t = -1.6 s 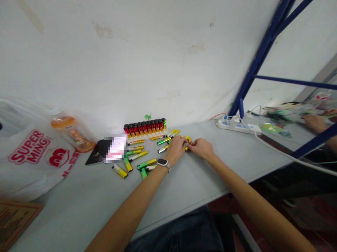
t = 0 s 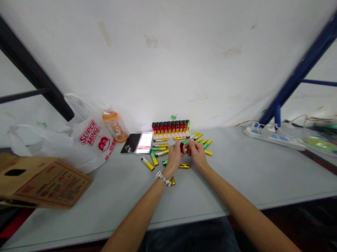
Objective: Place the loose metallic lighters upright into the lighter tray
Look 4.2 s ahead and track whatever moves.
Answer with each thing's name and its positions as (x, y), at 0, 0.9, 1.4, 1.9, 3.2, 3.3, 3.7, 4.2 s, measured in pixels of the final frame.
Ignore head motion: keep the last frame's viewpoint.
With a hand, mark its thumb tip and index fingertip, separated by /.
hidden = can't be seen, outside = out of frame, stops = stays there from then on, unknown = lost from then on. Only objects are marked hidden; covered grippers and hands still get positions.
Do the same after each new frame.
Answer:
green-gold lighter: (188, 126) (188, 126) (188, 126) (189, 126) (185, 140) (185, 142) (180, 138) (188, 141)
red-gold lighter: (183, 148) (182, 148) (183, 148) (191, 126) stops
left hand: (180, 140)/(183, 152) (180, 140)/(182, 153) (180, 139)/(186, 153) (184, 144)/(183, 149) (180, 148)/(181, 149) stops
right hand: (189, 139)/(185, 150) (190, 141)/(185, 150) (183, 147)/(184, 146) (192, 125)/(191, 124) (187, 142)/(184, 140) (186, 145)/(183, 141) (181, 140)/(180, 138) (185, 134)/(185, 136)

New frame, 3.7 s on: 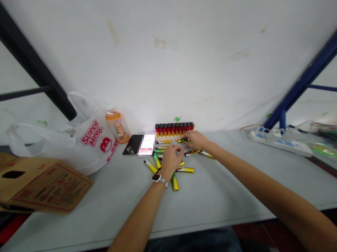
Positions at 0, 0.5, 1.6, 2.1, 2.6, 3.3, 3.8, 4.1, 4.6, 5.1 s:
green-gold lighter: (184, 140) (194, 145) (191, 151) (190, 151) (175, 143) (157, 133) stops
green-gold lighter: (185, 170) (185, 170) (185, 170) (185, 170) (185, 170) (185, 170) (185, 170) (185, 170) (175, 166) (174, 156)
left hand: (182, 149)/(182, 152) (184, 150)/(184, 154) (185, 149)/(183, 154) (184, 150)/(183, 153) (183, 147)/(185, 146) (158, 131)/(159, 130) (158, 131)/(160, 131) (158, 129)/(159, 130) (150, 137)/(157, 128) (162, 150)/(170, 147)
right hand: (185, 142)/(184, 141) (191, 137)/(191, 139) (187, 147)/(190, 156) (188, 149)/(189, 156) unknown

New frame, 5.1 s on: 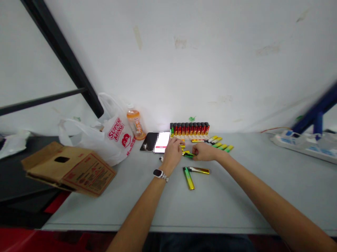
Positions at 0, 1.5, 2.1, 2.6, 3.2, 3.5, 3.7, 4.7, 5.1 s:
green-gold lighter: (189, 155) (206, 153) (206, 152) (205, 153) (199, 150) (193, 149) (187, 146) (176, 131) (177, 130)
left hand: (178, 148)/(185, 145) (197, 152)/(201, 155) (198, 154)/(202, 155) (198, 153)/(201, 156) (197, 147)/(195, 147) (192, 145)/(191, 144) (187, 141)/(187, 140) (178, 129)/(178, 128) (176, 129)/(178, 129)
right hand: (196, 159)/(195, 158) (206, 146)/(204, 155) (206, 143)/(204, 156) (205, 144)/(203, 155) (197, 147)/(197, 149) (194, 150)/(194, 149) (194, 150)/(194, 148) (193, 151)/(191, 153) (193, 151)/(191, 153)

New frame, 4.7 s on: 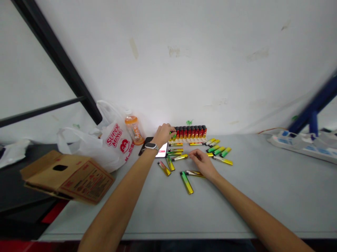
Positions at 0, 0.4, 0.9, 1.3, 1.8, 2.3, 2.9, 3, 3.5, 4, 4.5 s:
green-gold lighter: (187, 183) (187, 183) (187, 182) (189, 162) (193, 155) (200, 154) (200, 154) (201, 154) (201, 155) (198, 157) (182, 140)
left hand: (175, 133)/(175, 132) (173, 134)/(176, 133) (176, 144)/(179, 142) (182, 151)/(186, 151) (184, 150)/(189, 149) (189, 153)/(193, 153) (191, 154)/(196, 154) (191, 153)/(196, 155) (191, 154)/(196, 154) (198, 154)/(199, 151) (184, 138)/(185, 136)
right hand: (190, 154)/(189, 157) (190, 155)/(189, 157) (181, 175)/(187, 172) (187, 162)/(192, 160) (194, 148)/(196, 151) (198, 147)/(200, 156) (198, 151)/(200, 158) (197, 150)/(200, 159) (198, 152)/(199, 159) (199, 149)/(196, 156) (201, 145)/(199, 147)

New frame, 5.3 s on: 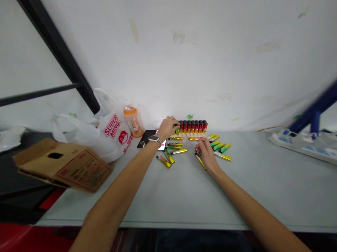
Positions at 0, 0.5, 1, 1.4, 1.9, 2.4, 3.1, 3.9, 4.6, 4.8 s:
silver-gold lighter: (179, 151) (179, 151) (179, 151) (192, 146) (201, 149) (201, 150) (201, 149) (188, 144) (170, 129) (170, 129)
left hand: (179, 127)/(180, 126) (176, 127)/(179, 126) (173, 140)/(176, 139) (182, 143)/(184, 142) (186, 148)/(188, 147) (187, 149)/(189, 148) (182, 149)/(183, 155) (187, 141)/(185, 139) (171, 129)/(173, 128) (171, 127)/(172, 127)
right hand: (199, 141)/(197, 142) (188, 153)/(186, 151) (182, 155)/(181, 152) (192, 141)/(193, 144) (201, 141)/(198, 152) (200, 143)/(197, 153) (202, 141)/(198, 152) (189, 146)/(188, 144) (192, 145)/(191, 145) (193, 145)/(192, 146)

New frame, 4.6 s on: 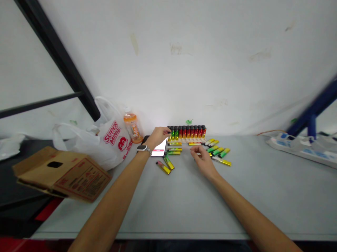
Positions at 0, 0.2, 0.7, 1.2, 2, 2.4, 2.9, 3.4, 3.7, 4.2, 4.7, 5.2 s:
green-gold lighter: (174, 153) (174, 153) (174, 153) (172, 154) (197, 151) (196, 153) (197, 153) (195, 153) (194, 152) (182, 134) stops
left hand: (171, 134)/(172, 133) (171, 133)/(172, 133) (165, 137)/(171, 132) (162, 146)/(168, 144) (186, 146)/(191, 146) (189, 149)/(192, 149) (189, 149)/(192, 149) (191, 149)/(192, 149) (194, 147)/(191, 147) (183, 133)/(186, 131) stops
right hand: (191, 151)/(191, 151) (193, 150)/(192, 151) (185, 156)/(183, 155) (176, 157)/(176, 156) (198, 142)/(195, 155) (196, 146)/(195, 157) (197, 145)/(195, 157) unknown

